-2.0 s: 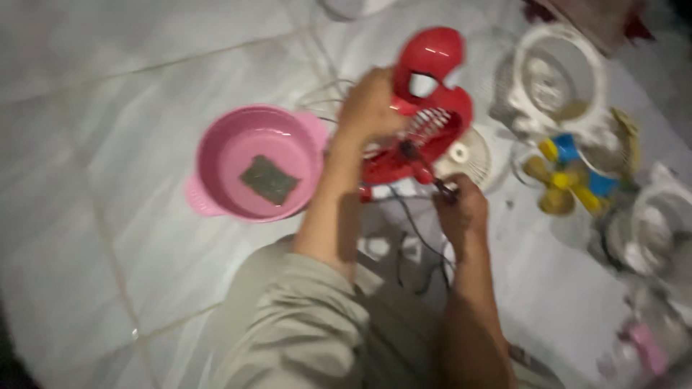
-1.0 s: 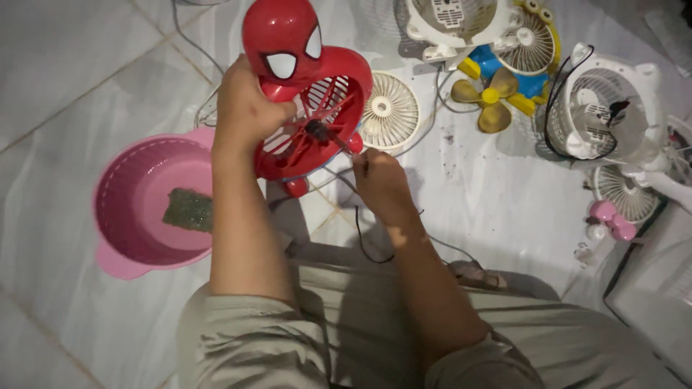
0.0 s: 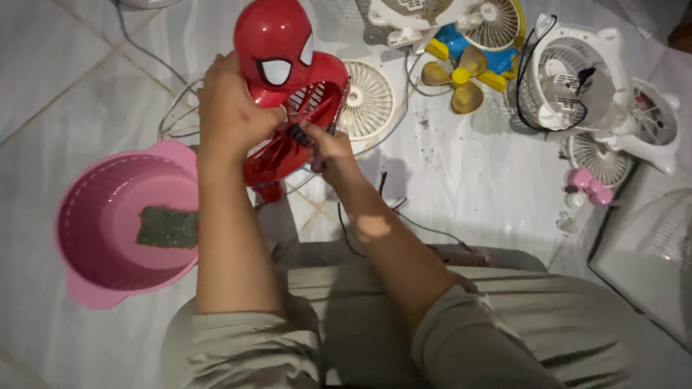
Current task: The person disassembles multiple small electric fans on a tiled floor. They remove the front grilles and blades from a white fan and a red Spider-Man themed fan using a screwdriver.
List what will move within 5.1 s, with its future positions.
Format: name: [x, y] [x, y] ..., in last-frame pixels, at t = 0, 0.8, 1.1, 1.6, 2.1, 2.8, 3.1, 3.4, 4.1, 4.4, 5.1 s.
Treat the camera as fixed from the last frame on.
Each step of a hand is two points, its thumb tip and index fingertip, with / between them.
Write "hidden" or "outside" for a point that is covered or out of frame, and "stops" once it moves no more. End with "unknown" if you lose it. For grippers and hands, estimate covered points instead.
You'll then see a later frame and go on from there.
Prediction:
red Spider-Man fan: [283, 99] [284, 99] [284, 100] [279, 96] [272, 87] [274, 90] stops
screwdriver: [328, 138] [325, 139] [326, 138] [375, 135] [385, 136] [330, 149] [329, 150] [329, 149] [328, 149] [329, 146] [332, 144]
left hand: [279, 107]/[264, 66] [280, 106]/[265, 64] [280, 108]/[263, 67] [274, 103]/[257, 64] [261, 94]/[236, 58] [266, 97]/[239, 61] [267, 97]/[243, 61] stops
right hand: [306, 124]/[311, 138] [306, 122]/[307, 134] [304, 123]/[307, 135] [355, 143]/[360, 152] [373, 139]/[373, 130] [338, 160]/[329, 150] [335, 159]/[327, 148] [338, 156]/[341, 157] [334, 158]/[346, 158] [342, 154]/[348, 144] [337, 153]/[353, 134]

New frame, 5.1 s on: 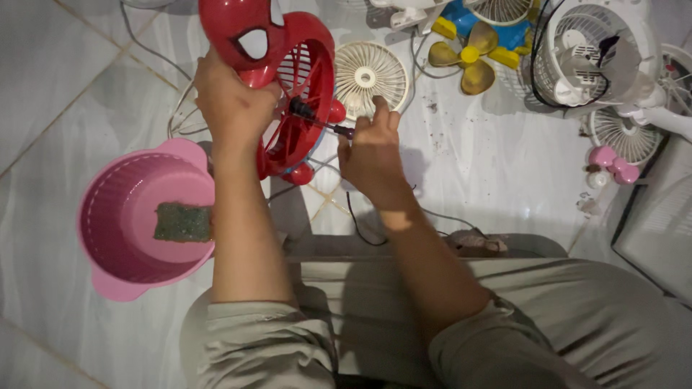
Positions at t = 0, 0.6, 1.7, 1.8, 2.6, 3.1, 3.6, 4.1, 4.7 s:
screwdriver: [338, 130] [338, 130] [335, 136] [336, 137] [333, 137] [338, 119] [315, 111] [314, 111] [335, 126]
left hand: [270, 82]/[246, 48] [270, 80]/[246, 47] [271, 82]/[247, 47] [272, 83]/[247, 48] [274, 85]/[249, 49] [276, 84]/[249, 48] [281, 83]/[249, 47] stops
right hand: [344, 140]/[360, 119] [345, 138]/[355, 133] [341, 146]/[343, 133] [340, 145]/[344, 130] [341, 146]/[341, 137] [322, 123]/[332, 120] [304, 117]/[313, 112] [302, 120]/[309, 99] [319, 117]/[312, 115]

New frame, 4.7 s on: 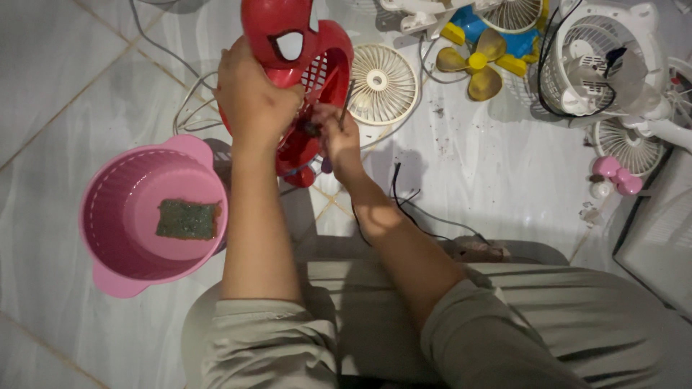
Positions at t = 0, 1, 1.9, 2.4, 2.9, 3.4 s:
red Spider-Man fan: [298, 82] [298, 82] [300, 80] [299, 80] [286, 76] [268, 77]
screwdriver: [339, 125] [323, 118] [331, 120] [337, 113] [341, 149] [325, 133]
left hand: [296, 81]/[269, 40] [295, 82]/[267, 42] [298, 77]/[271, 40] [294, 83]/[261, 31] [279, 80]/[247, 39] [254, 82]/[223, 42]
right hand: [324, 116]/[317, 114] [307, 125]/[313, 119] [314, 123]/[322, 107] [313, 116]/[326, 105] [338, 149]/[329, 135] [335, 145]/[320, 126]

